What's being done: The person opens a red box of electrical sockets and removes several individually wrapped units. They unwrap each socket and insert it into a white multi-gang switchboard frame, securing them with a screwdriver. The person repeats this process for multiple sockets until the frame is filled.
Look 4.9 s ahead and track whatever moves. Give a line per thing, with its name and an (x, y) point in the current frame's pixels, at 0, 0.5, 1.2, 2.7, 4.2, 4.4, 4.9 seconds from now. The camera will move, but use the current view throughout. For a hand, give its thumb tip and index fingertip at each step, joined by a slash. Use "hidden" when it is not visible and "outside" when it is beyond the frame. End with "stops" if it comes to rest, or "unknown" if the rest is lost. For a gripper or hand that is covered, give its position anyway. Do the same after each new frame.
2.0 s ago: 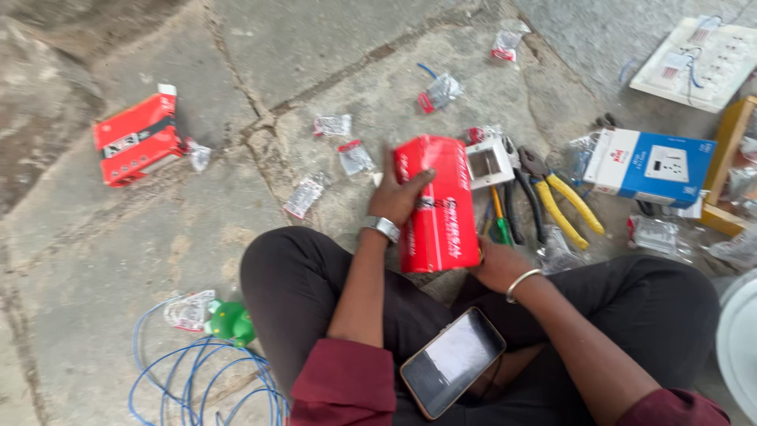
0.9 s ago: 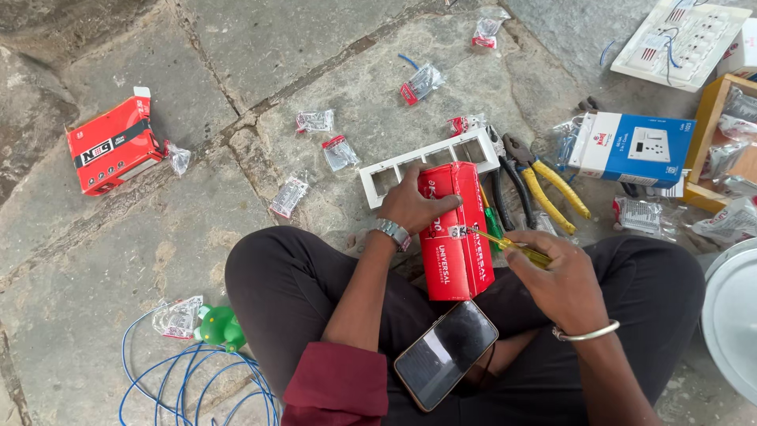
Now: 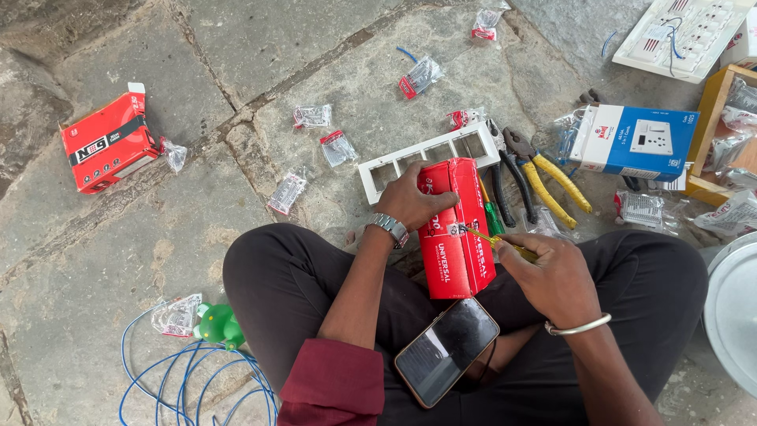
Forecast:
red Universal cardboard box of sockets: (455, 230) (464, 234) (474, 228) (487, 225) (417, 180) (432, 197) (449, 220)
yellow tester screwdriver: (506, 245) (485, 238) (490, 311) (575, 213) (485, 137) (510, 151) (536, 149)
left hand: (456, 200)/(424, 167) (467, 208)/(441, 168) (478, 213)/(458, 160) (448, 198)/(441, 167) (407, 181)/(374, 140) (388, 166)/(374, 142) (403, 175)/(388, 178)
right hand: (501, 248)/(505, 240) (470, 235)/(475, 233) (479, 313)/(479, 297) (544, 231)/(537, 222) (461, 142)/(472, 132) (484, 157)/(497, 149) (514, 160)/(525, 154)

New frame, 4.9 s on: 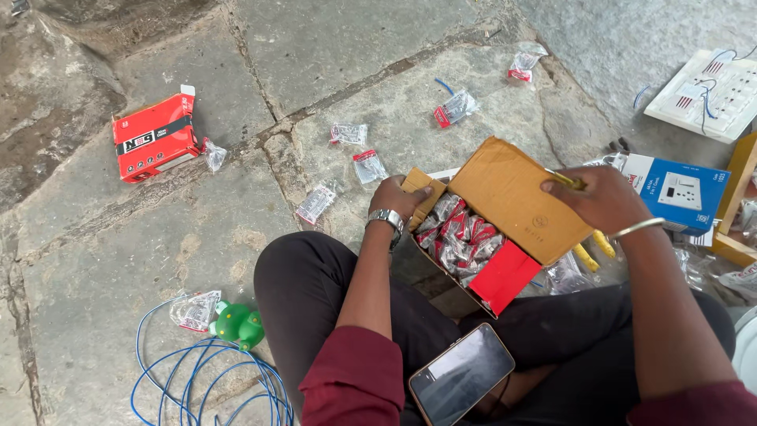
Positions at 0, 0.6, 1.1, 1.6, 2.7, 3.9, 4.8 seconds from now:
red Universal cardboard box of sockets: (473, 240) (491, 229) (496, 225) (505, 219) (501, 215) (512, 246) (512, 272)
yellow tester screwdriver: (568, 181) (586, 252) (528, 279) (563, 242) (584, 217) (611, 204) (587, 195)
left hand: (432, 192)/(415, 193) (439, 199)/(425, 188) (439, 192)/(424, 191) (437, 196)/(423, 191) (455, 180)/(428, 176) (458, 207)/(450, 187) (477, 269)/(451, 258)
right hand: (546, 189)/(555, 184) (520, 261)/(494, 244) (514, 284)/(525, 271) (550, 251)/(569, 237) (555, 225)/(556, 226) (573, 220)/(570, 214) (572, 208)/(544, 219)

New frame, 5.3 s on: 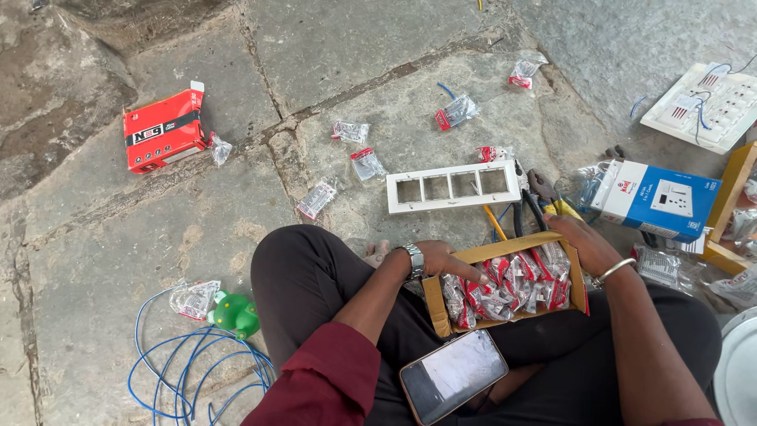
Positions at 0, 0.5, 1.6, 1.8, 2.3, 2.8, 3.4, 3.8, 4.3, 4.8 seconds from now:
red Universal cardboard box of sockets: (506, 282) (462, 240) (373, 198) (390, 209) (391, 186) (404, 187) (404, 185) (389, 173) stops
yellow tester screwdriver: (586, 201) (585, 196) (500, 175) (532, 180) (458, 260) (468, 262) stops
white four-gang switchboard frame: (453, 186) (453, 186) (503, 152) (508, 156) (518, 148) stops
white socket module: hidden hidden hidden hidden hidden hidden outside (663, 202) (502, 206) (489, 209)
clear printed plastic socket wrapper: hidden hidden hidden hidden hidden hidden outside (661, 201) (501, 207) (486, 209)
left hand: (477, 283)/(448, 261) (437, 231)/(416, 227) (355, 194)/(355, 195) (370, 203)/(367, 187) (370, 179)/(357, 154) (403, 187)/(396, 161) (402, 186)/(393, 165) (447, 197)/(456, 177) (484, 202)/(484, 192) (473, 196)/(468, 205)
right hand: (563, 235)/(548, 220) (561, 201)/(554, 216) (514, 176)/(509, 166) (529, 189)/(544, 184) (476, 270)/(474, 260) (743, 215)/(747, 207) outside (678, 227)/(693, 209) (512, 214)/(525, 200) (486, 220)/(498, 212)

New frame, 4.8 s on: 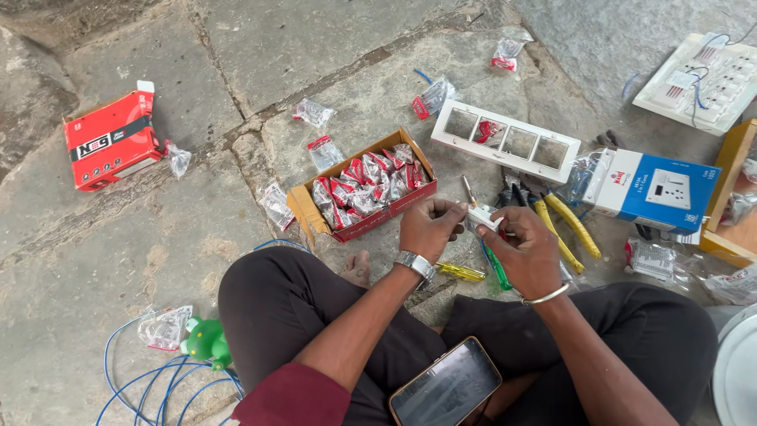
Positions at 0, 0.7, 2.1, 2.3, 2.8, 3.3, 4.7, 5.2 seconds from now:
white socket module: (484, 218) (508, 230) (501, 224) (500, 223) (504, 223) (503, 227) (507, 199) (490, 175)
clear printed plastic socket wrapper: (480, 218) (499, 228) (496, 223) (494, 221) (497, 221) (492, 225) (448, 233) (423, 239)
left hand: (465, 205)/(460, 213) (463, 207)/(451, 202) (484, 222)/(485, 219) (486, 229)/(482, 217) (468, 221)/(482, 212) (483, 231)/(480, 226) (477, 229)/(469, 218) (476, 230)/(470, 216)
right hand: (482, 232)/(494, 221) (525, 225)/(522, 221) (521, 217)/(515, 210) (518, 220)/(518, 208) (521, 222)/(523, 209) (517, 225)/(518, 208) (491, 210)/(519, 174) (475, 185)/(511, 149)

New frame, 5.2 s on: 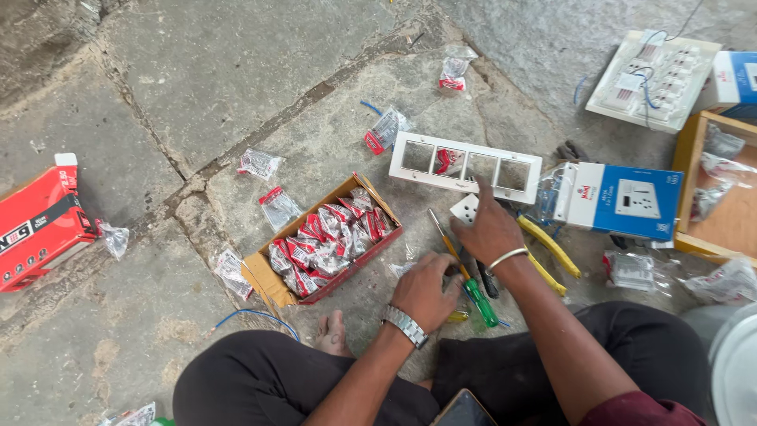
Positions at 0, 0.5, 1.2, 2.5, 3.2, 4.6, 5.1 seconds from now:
white four-gang switchboard frame: (465, 167) (465, 164) (467, 166) (476, 267) (521, 303) (512, 304) (510, 305)
white socket module: (466, 209) (462, 205) (476, 205) (510, 293) (485, 293) (466, 287) (464, 288)
left hand: (459, 279)/(451, 262) (461, 280)/(454, 263) (463, 285)/(455, 267) (407, 240)/(412, 239) (440, 255)/(442, 249) (442, 258)/(449, 249) (444, 261)/(451, 251)
right hand: (452, 223)/(484, 178) (447, 215)/(469, 171) (462, 215)/(496, 177) (507, 303)/(502, 267) (476, 294)/(484, 267) (479, 286)/(478, 268) (477, 285)/(475, 266)

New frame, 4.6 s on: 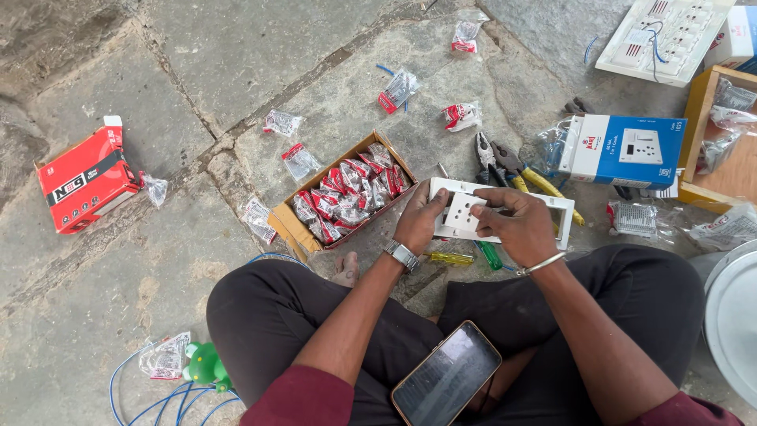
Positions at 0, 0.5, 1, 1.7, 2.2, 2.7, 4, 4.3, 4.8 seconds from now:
yellow tester screwdriver: (447, 258) (447, 258) (447, 258) (436, 260) (532, 267) (545, 263) (533, 260) (557, 256) (545, 260)
white four-gang switchboard frame: (502, 214) (501, 215) (495, 222) (497, 223) (511, 228) (525, 237) (526, 240) (518, 240) (519, 240)
white socket module: (464, 213) (462, 214) (457, 220) (458, 221) (472, 226) (488, 241) stops
left hand: (443, 190)/(450, 184) (445, 192)/(453, 186) (465, 215)/(448, 202) (468, 216)/(451, 193) (485, 234)/(467, 202) (502, 250)/(492, 207) (502, 254)/(495, 219) (494, 250)/(485, 216) (496, 251)/(485, 215)
right hand: (476, 210)/(476, 196) (474, 209)/(473, 195) (475, 215)/(466, 201) (455, 273)/(448, 250) (519, 287)/(524, 260) (531, 269)/(534, 248) (520, 266)/(514, 248) (540, 262)/(532, 242) (533, 266)/(525, 249)

